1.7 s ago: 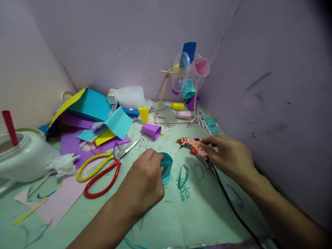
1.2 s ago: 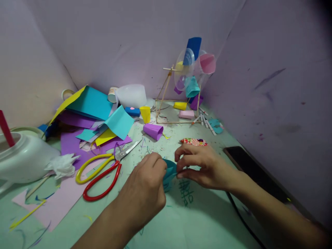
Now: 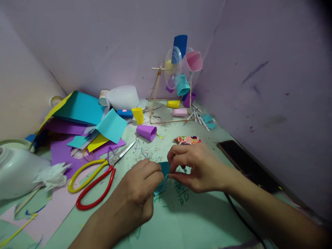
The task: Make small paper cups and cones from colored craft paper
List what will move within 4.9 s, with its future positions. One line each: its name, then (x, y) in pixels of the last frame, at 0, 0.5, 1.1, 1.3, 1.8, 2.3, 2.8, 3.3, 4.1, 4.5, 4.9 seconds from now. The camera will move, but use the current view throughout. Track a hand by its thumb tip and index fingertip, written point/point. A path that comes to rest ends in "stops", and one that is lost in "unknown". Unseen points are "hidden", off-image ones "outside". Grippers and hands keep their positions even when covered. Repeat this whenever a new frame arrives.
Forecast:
teal paper cup: (163, 174) (161, 175) (160, 165) (158, 168) (163, 173) (169, 160) (166, 166) (160, 168) (161, 168) (163, 179) (152, 167)
left hand: (150, 183)/(167, 186) (156, 178)/(163, 182) (155, 175)/(162, 175) (155, 175)/(159, 181) (156, 180)/(163, 186) (158, 173)/(153, 153) (162, 177)/(163, 157) (147, 170)/(154, 157) (146, 167)/(155, 156) (150, 168)/(151, 151) (144, 153)/(148, 156)
right hand: (172, 175)/(172, 177) (168, 172)/(170, 172) (168, 165)/(164, 161) (165, 168)/(166, 163) (160, 192)/(151, 157) (163, 179)/(158, 153) (162, 185)/(158, 151) (173, 187)/(174, 173) (169, 179)/(164, 186) (172, 179)/(171, 183) (172, 176)/(163, 159)

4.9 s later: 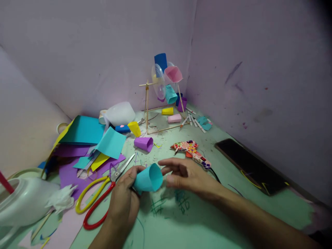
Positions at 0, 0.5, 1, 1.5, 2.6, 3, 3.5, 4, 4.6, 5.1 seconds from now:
teal paper cup: (148, 179) (160, 173) (158, 182) (158, 198) (162, 200) (161, 196) (160, 197) (161, 197) (160, 200) (156, 184)
left hand: (140, 167)/(144, 169) (150, 169)/(154, 167) (151, 181)/(153, 180) (152, 189)/(154, 198) (156, 194)/(160, 208) (156, 194)/(162, 206) (156, 196)/(163, 210) (158, 200)/(166, 213) (159, 198)/(165, 209) (158, 197)/(152, 169)
right hand: (164, 186)/(157, 170) (154, 190)/(153, 171) (156, 194)/(152, 171) (164, 190)/(160, 183) (170, 208)/(174, 204) (169, 198)/(173, 198) (169, 197)/(173, 197) (169, 198)/(173, 197) (169, 195)/(165, 192) (172, 185)/(175, 175)

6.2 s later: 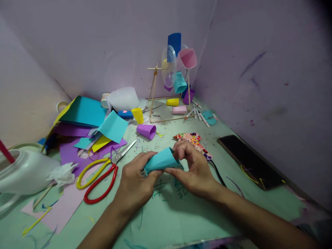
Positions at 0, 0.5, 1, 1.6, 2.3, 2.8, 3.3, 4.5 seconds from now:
teal paper cup: (161, 161) (153, 162) (158, 174) (163, 179) (164, 164) (157, 157) (161, 163) (169, 162)
left hand: (158, 168)/(159, 156) (157, 173)/(156, 164) (165, 192)/(167, 181) (168, 192)/(164, 188) (168, 173)/(167, 164) (166, 167)/(162, 157) (160, 164)/(158, 157) (150, 155)/(154, 166)
right hand: (166, 167)/(181, 162) (166, 182)/(172, 155) (167, 187)/(166, 183) (169, 201)/(159, 159) (162, 173)/(159, 158) (164, 165)/(163, 141) (167, 157)/(168, 160) (161, 178)/(157, 155)

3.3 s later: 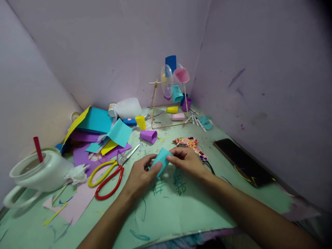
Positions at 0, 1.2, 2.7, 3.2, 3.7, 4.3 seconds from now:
teal paper cup: (161, 162) (168, 160) (157, 167) (158, 169) (156, 163) (166, 150)
floral patterned hot glue gun: (190, 145) (190, 145) (184, 133) (180, 124) stops
left hand: (161, 162)/(159, 158) (152, 155)/(155, 165) (147, 158)/(141, 172) (149, 159)/(143, 172) (150, 159)/(148, 170) (107, 186)/(115, 168)
right hand: (166, 157)/(167, 160) (161, 174)/(158, 155) (190, 139)/(190, 141) (183, 131)/(185, 131) (157, 183)/(151, 150) (159, 156)/(159, 148)

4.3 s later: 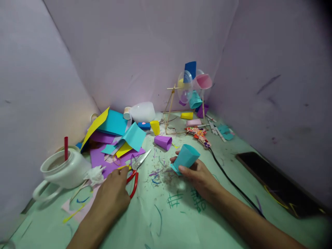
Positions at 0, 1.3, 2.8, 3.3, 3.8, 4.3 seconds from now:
teal paper cup: (185, 159) (179, 178) (176, 184) (196, 154) (195, 162) (194, 163)
scissors with red and yellow handles: (131, 174) (152, 172) (150, 173) (160, 178) stops
left hand: (122, 189)/(129, 171) (174, 174)/(157, 159) (163, 167)/(156, 160) (165, 176)/(160, 160) (164, 179)/(166, 164) (160, 180)/(165, 166)
right hand: (178, 165)/(176, 155) (172, 184)/(166, 169) (181, 218)/(172, 153) (214, 149)/(193, 147) (213, 171)/(188, 146) (209, 175)/(187, 148)

